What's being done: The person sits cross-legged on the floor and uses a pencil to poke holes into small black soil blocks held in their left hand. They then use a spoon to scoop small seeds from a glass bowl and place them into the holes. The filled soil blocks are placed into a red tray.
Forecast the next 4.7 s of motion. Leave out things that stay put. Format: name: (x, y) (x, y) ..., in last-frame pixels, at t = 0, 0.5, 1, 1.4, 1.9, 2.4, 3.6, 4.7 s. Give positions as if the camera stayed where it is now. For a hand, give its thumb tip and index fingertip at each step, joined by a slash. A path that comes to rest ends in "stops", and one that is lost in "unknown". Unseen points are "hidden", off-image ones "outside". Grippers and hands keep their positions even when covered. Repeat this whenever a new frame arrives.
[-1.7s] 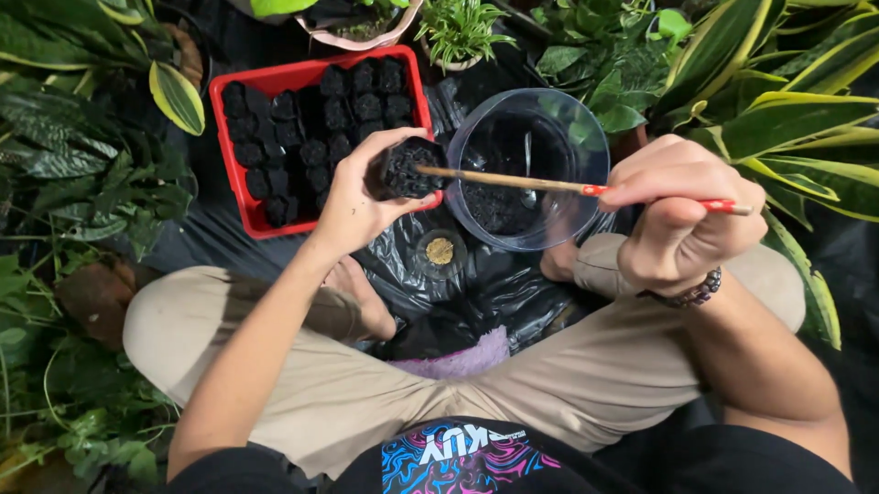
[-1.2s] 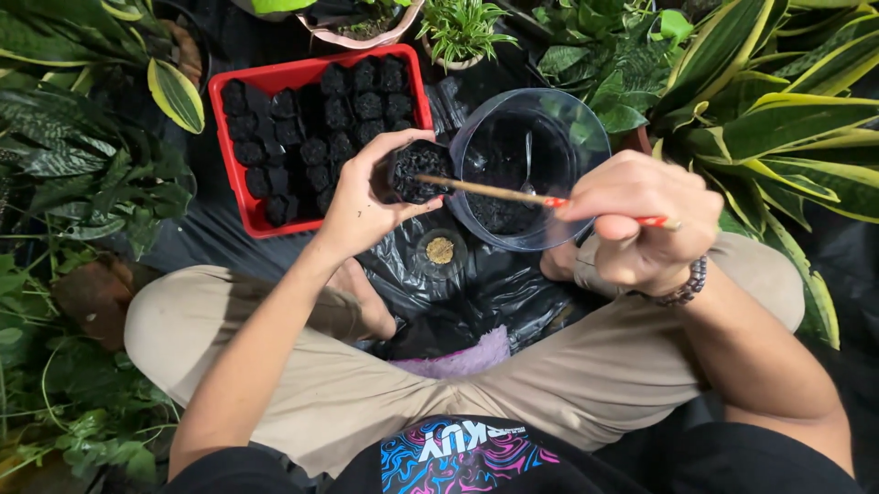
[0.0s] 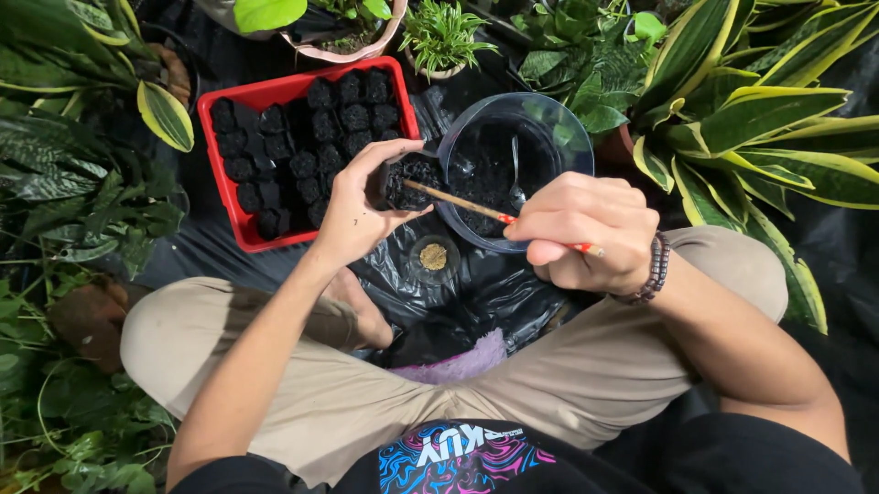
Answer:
wooden chopstick with red end: (503, 217) (510, 214) (515, 217) (515, 218) (512, 220) (514, 215) (516, 215) (523, 218)
right hand: (537, 255)/(511, 235) (544, 249)/(514, 230) (540, 250)/(516, 232) (541, 255)/(517, 233) (538, 255)/(515, 236) (543, 255)/(517, 230) (543, 250)/(519, 228) (556, 255)/(525, 233)

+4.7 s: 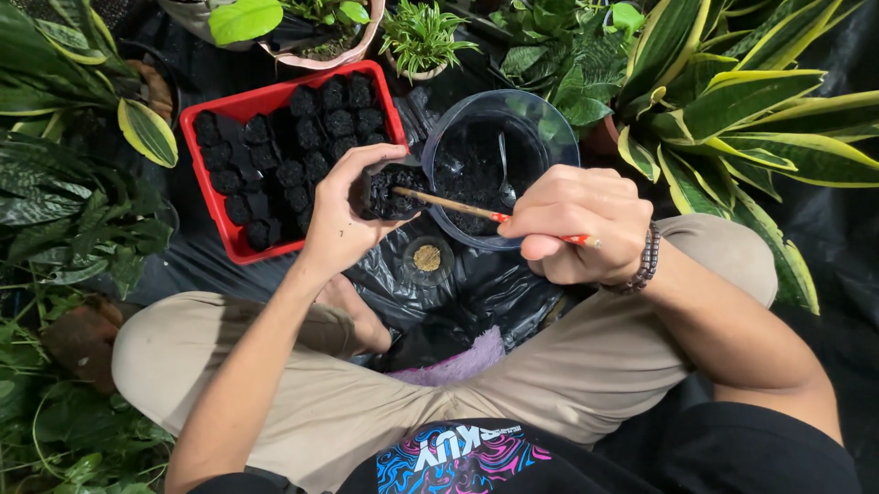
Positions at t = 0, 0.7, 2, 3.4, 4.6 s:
wooden chopstick with red end: (497, 217) (493, 209) (518, 177) (508, 182) (508, 196)
right hand: (530, 252)/(502, 231) (532, 233)/(503, 220) (558, 165)/(539, 174) (541, 183)/(526, 188) (529, 201)/(524, 202)

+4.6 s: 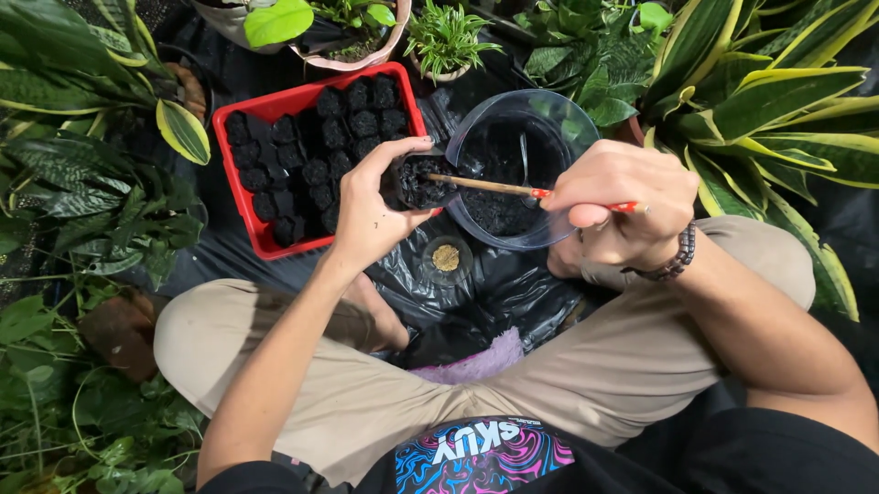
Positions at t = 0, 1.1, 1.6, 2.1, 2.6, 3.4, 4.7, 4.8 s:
wooden chopstick with red end: (537, 193) (524, 198) (552, 187) (538, 193) (532, 193) (561, 127) (599, 84) (600, 82)
left hand: (438, 210)/(425, 143) (435, 213)/(427, 145) (436, 211)/(423, 143) (434, 213)/(421, 144) (434, 214)/(424, 146) (435, 208)/(417, 140) (421, 205)/(406, 136) (423, 203)/(406, 135)
right hand: (559, 198)/(552, 200) (541, 204)/(542, 204) (596, 185)/(579, 192) (565, 199)/(553, 198) (561, 198)/(550, 200) (673, 51)/(615, 100) (726, 1)/(658, 52) outside/(660, 52)

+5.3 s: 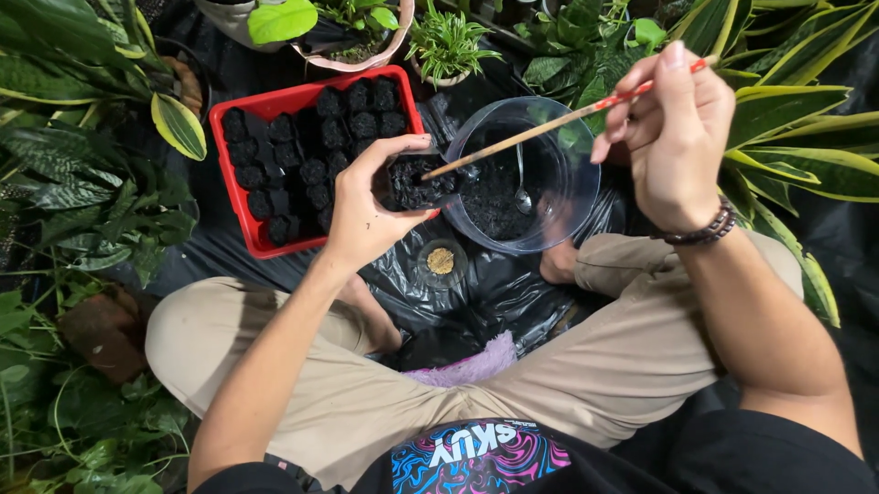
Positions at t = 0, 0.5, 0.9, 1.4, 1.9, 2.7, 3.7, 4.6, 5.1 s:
small black bag of soil: (416, 181) (410, 178) (407, 175) (407, 175) (395, 166) (401, 171) (320, 143) (304, 157) (349, 161)
wooden chopstick with red end: (569, 118) (587, 108) (600, 106) (579, 119) (604, 107) (598, 107) (415, 226) (388, 223) (388, 223)
glass bowl of seeds: (439, 261) (439, 261) (439, 261) (439, 261) (439, 261) (439, 261) (439, 261) (443, 273) (445, 278)
left hand: (435, 211)/(424, 141) (429, 209)/(419, 139) (428, 203)/(413, 135) (431, 205)/(415, 136) (417, 194)/(396, 128) (418, 199)/(403, 133) (364, 165)/(319, 116) (349, 161)/(288, 126) (389, 175)/(345, 139)
right hand: (679, 50)/(631, 85) (693, 50)/(659, 72) (710, 52)/(674, 65) (685, 66)/(646, 80) (730, 55)/(686, 67) (726, 34)/(665, 73) (432, 253)/(419, 243) (425, 258)/(422, 225) (449, 299)/(441, 245)

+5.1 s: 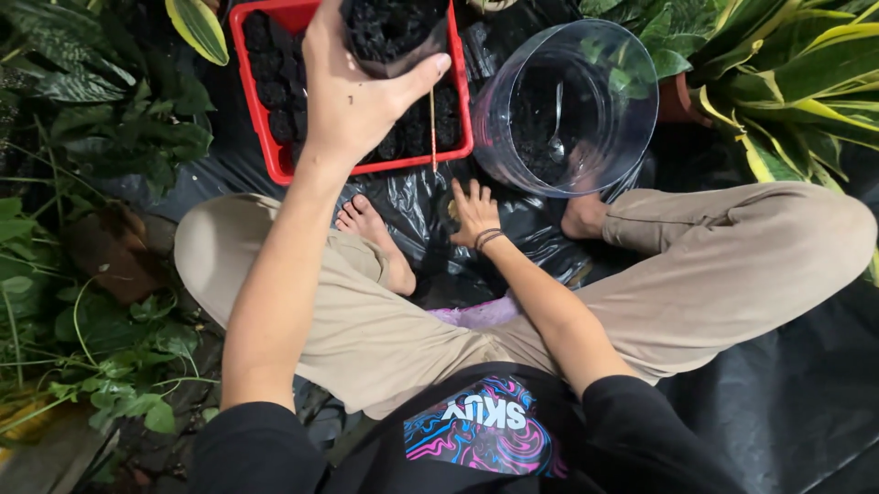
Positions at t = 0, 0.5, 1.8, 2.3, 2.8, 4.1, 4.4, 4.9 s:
small black bag of soil: (396, 30) (392, 31) (482, 93) (475, 88) (488, 99) (464, 74) (463, 75) (469, 80)
glass bowl of seeds: (457, 213) (400, 221) (551, 133) (547, 133) (549, 145) (539, 120) (536, 120) (533, 126)
left hand: (438, 56)/outside (431, 56)/outside (501, 123)/(484, 46) (496, 121)/(481, 42) (506, 134)/(497, 53) (490, 109)/(478, 26) (487, 113)/(474, 28) (491, 117)/(478, 32)
right hand: (458, 236)/(456, 178) (397, 258)/(382, 170) (516, 196)/(555, 67) (522, 172)/(537, 102) (541, 166)/(535, 153) (552, 143)/(553, 127) (544, 155)/(546, 143) (527, 164)/(524, 158)

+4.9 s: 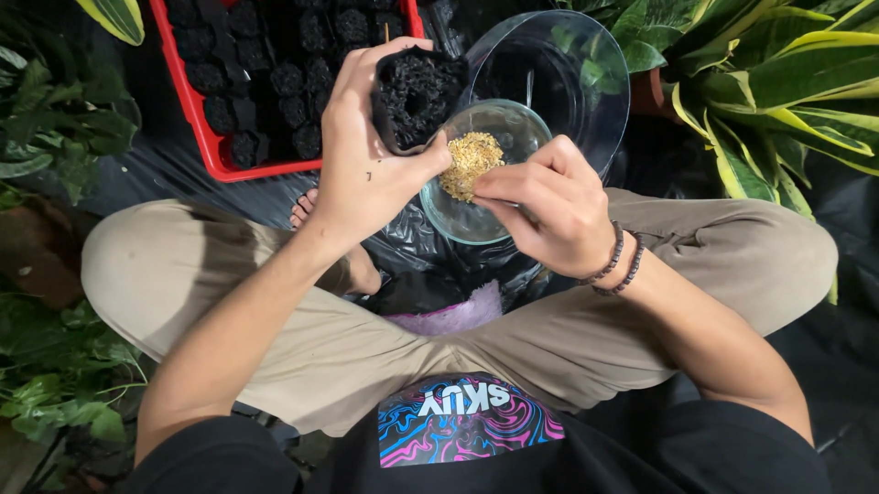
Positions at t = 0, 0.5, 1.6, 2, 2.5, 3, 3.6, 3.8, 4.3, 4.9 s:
small black bag of soil: (416, 99) (419, 100) (419, 100) (421, 101) (424, 106) (428, 109) (425, 111) (428, 114) (481, 173) (479, 174)
glass bowl of seeds: (486, 172) (487, 174) (487, 174) (488, 175) (489, 180) (489, 181) (488, 183) (486, 186) (502, 229) (501, 232)
metal tweezers: hidden hidden (501, 186) hidden hidden hidden hidden (537, 172) (544, 170) (531, 176)
left hand: (443, 140)/(424, 45) (444, 141)/(427, 50) (445, 142)/(429, 48) (445, 141)/(429, 50) (448, 155)/(435, 55) (448, 156)/(438, 58) (446, 155)/(433, 58) (447, 159)/(437, 62) (480, 216)/(489, 123) (481, 218)/(486, 122)
right hand: (485, 191)/(480, 188) (487, 193)/(478, 189) (502, 183)/(500, 186) (508, 174)/(502, 173) (501, 179)/(494, 178) (501, 180)/(491, 179) (508, 176)/(502, 175) (531, 179)/(536, 170) (532, 176)/(542, 166) (521, 183)/(526, 171)

